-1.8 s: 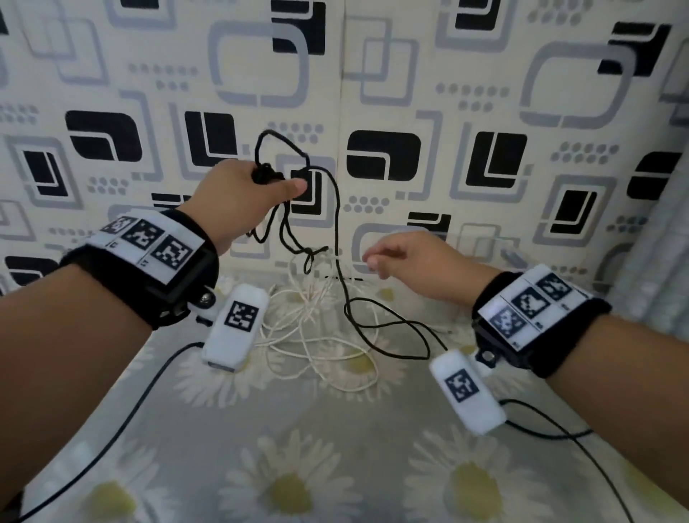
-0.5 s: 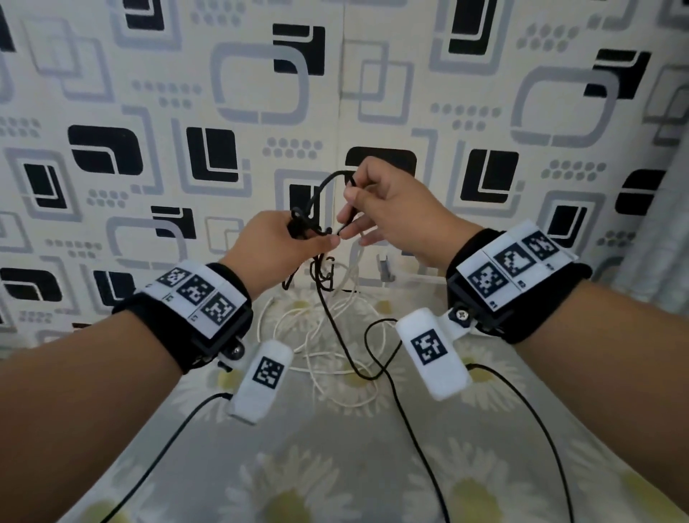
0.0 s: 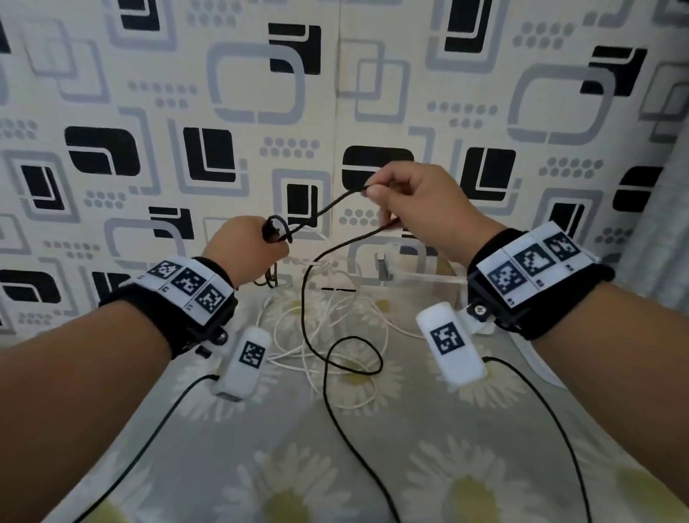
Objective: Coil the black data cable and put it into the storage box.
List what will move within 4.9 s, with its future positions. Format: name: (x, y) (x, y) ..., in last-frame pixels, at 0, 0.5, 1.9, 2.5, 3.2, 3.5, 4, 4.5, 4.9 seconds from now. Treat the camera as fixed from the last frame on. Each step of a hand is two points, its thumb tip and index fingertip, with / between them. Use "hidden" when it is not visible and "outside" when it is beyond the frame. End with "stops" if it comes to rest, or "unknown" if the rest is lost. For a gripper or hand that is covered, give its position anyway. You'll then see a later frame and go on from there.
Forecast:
black data cable: (307, 264) (305, 285) (313, 256) (321, 340) (329, 322) (321, 333) (366, 325) (285, 303) (346, 310)
left hand: (282, 242)/(266, 252) (274, 247)/(254, 255) (257, 257)/(244, 268) (302, 290)/(285, 288) (329, 288)/(319, 280) (314, 285)/(305, 284) (240, 278)/(236, 286) (274, 269)/(264, 257) (323, 247)/(302, 238)
right hand: (369, 189)/(365, 194) (360, 243)/(379, 277) (488, 126)/(480, 133) (346, 271)/(347, 254) (336, 260)/(335, 267) (388, 171)/(377, 175) (595, 56)/(565, 42) (460, 243)/(466, 250) (330, 253)/(347, 276)

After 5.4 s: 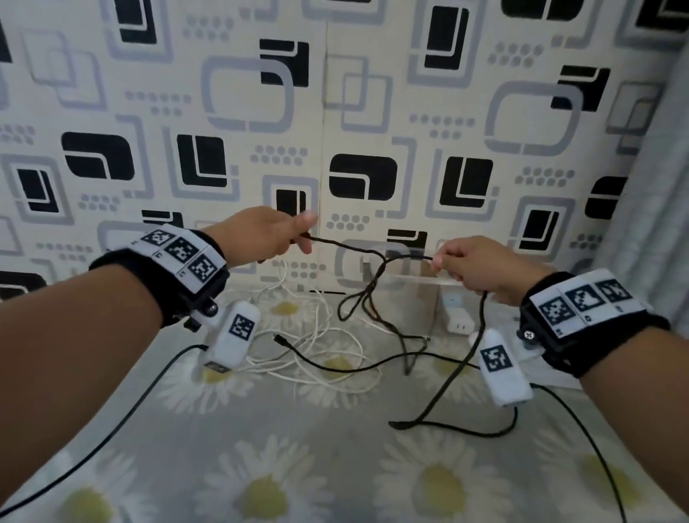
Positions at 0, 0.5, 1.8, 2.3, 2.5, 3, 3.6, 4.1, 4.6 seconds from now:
black data cable: (375, 289) (420, 273) (361, 332) (373, 282) (360, 280) (356, 268) (333, 320) (355, 355) (358, 350)
left hand: (324, 214)/(310, 252) (303, 246)/(276, 268) (363, 209)/(333, 246) (354, 216)/(331, 254) (343, 204)/(331, 237) (318, 182)/(322, 210) (328, 218)/(339, 219) (355, 261)/(345, 269) (355, 267)/(343, 284)
right hand: (438, 255)/(434, 272) (507, 261)/(499, 278) (357, 325)/(356, 320) (393, 253)/(390, 266) (354, 284)/(370, 289) (370, 328)/(347, 274) (359, 324)/(342, 309) (338, 306)/(340, 303) (336, 317)/(347, 310)

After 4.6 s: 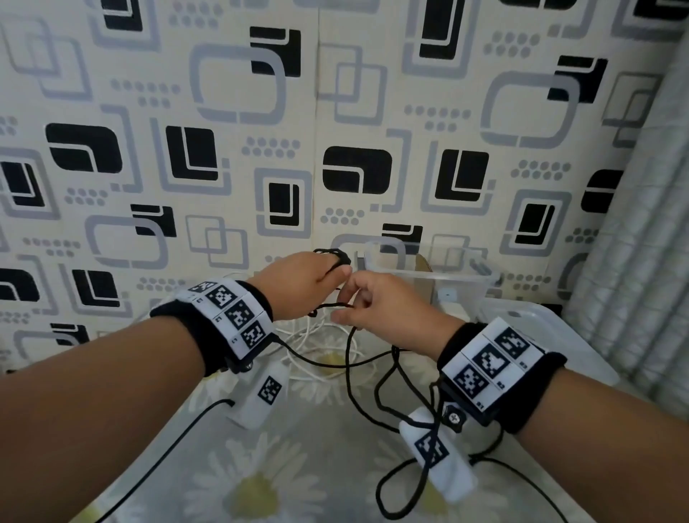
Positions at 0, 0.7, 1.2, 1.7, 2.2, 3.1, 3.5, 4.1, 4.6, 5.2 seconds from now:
black data cable: (351, 345) (368, 342) (394, 325) (372, 289) (355, 326) (356, 291) (356, 314) (352, 338) (338, 325) (389, 310)
left hand: (348, 261)/(336, 278) (330, 232)/(344, 251) (343, 256)/(349, 284) (330, 262)/(329, 247) (295, 275)/(288, 267) (321, 250)/(308, 253) (328, 283)/(308, 276) (326, 286)/(302, 289) (311, 274)/(287, 279) (326, 309)/(299, 297)
right hand: (328, 312)/(340, 304) (343, 314)/(330, 327) (376, 267)/(374, 290) (380, 294)/(375, 321) (422, 268)/(398, 291) (361, 312)/(346, 308) (389, 291)/(379, 292) (379, 298)/(360, 299) (338, 369)/(343, 366) (424, 280)/(407, 287)

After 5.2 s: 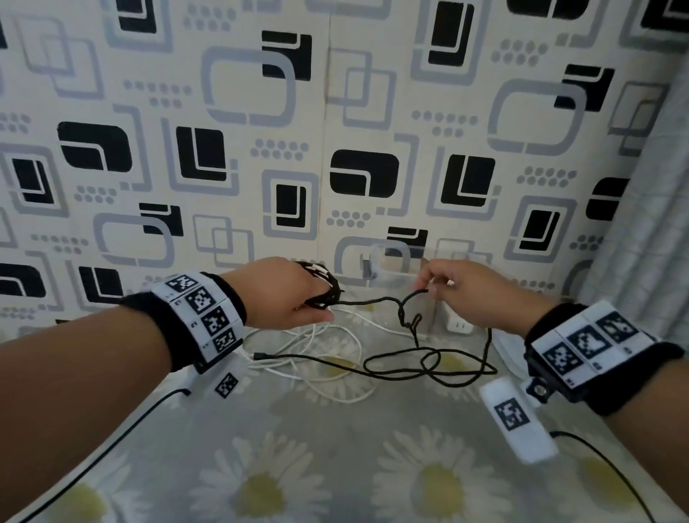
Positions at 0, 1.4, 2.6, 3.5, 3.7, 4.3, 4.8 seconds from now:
black data cable: (396, 313) (359, 279) (322, 278) (323, 285) (334, 286) (359, 285) (355, 293)
left hand: (334, 310)/(307, 298) (309, 207)/(293, 241) (296, 213)/(280, 245) (314, 221)/(295, 255) (340, 227)/(319, 263) (316, 252)/(281, 277) (364, 240)/(318, 275)
right hand: (431, 283)/(414, 291) (392, 348)/(395, 360) (398, 310)/(406, 278) (440, 256)/(437, 271) (374, 297)/(366, 295) (399, 283)/(389, 283) (395, 278)/(384, 278)

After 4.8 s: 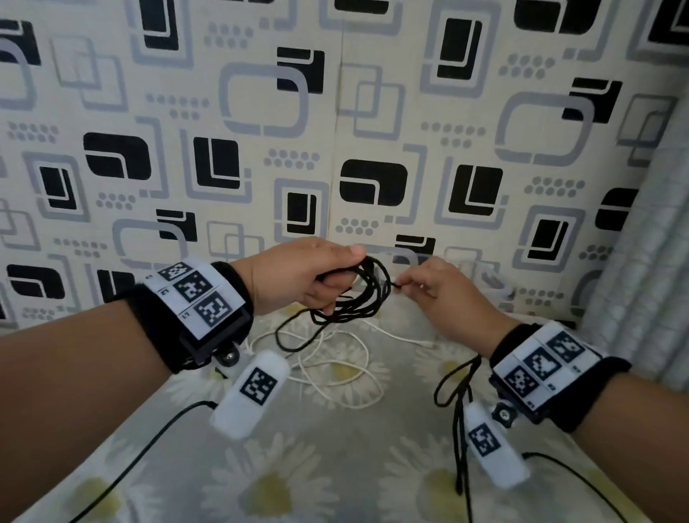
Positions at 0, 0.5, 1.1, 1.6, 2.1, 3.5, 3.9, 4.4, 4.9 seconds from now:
black data cable: (364, 299) (363, 282) (343, 278) (342, 279) (358, 280) (365, 268) (345, 269) (337, 277) (353, 286)
left hand: (373, 248)/(329, 280) (358, 207)/(343, 251) (341, 226)/(319, 263) (347, 255)/(311, 281) (351, 223)/(329, 263) (342, 211)/(349, 244) (316, 212)/(327, 238) (340, 238)/(337, 247) (375, 308)/(365, 294)
right hand: (403, 285)/(392, 285) (370, 302)/(354, 277) (410, 274)/(389, 264) (434, 258)/(416, 245) (411, 287)/(395, 253) (362, 307)/(344, 294) (362, 297)/(360, 288) (380, 289)/(401, 283) (369, 298)/(392, 293)

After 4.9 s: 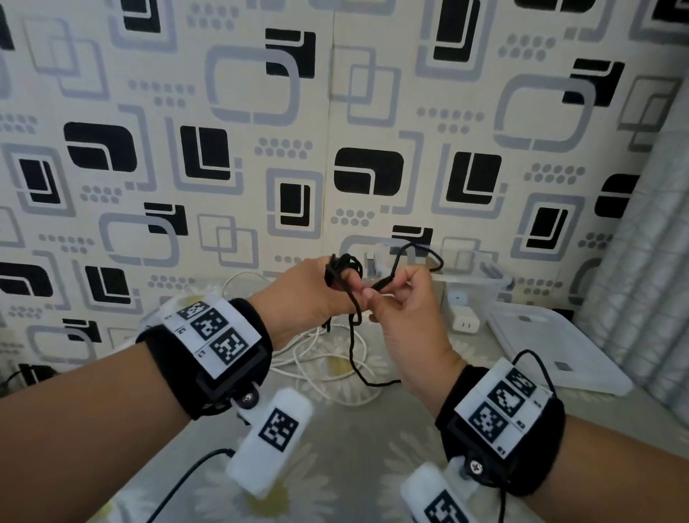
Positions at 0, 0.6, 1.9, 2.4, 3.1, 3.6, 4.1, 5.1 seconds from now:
black data cable: (349, 278) (341, 278) (330, 259) (339, 313) (342, 258) (312, 259) (347, 280) (339, 291)
left hand: (372, 301)/(361, 286) (340, 302)/(346, 290) (352, 275)/(346, 264) (358, 277)/(344, 307) (319, 199)/(324, 223) (317, 217)/(320, 230) (354, 275)/(341, 295) (331, 237)/(318, 268)
right hand: (366, 291)/(390, 285) (364, 311)/(377, 286) (351, 279)/(349, 280) (406, 242)/(404, 248) (349, 317)/(327, 297) (355, 328)/(328, 306) (349, 311)/(334, 309) (376, 287)/(388, 303)

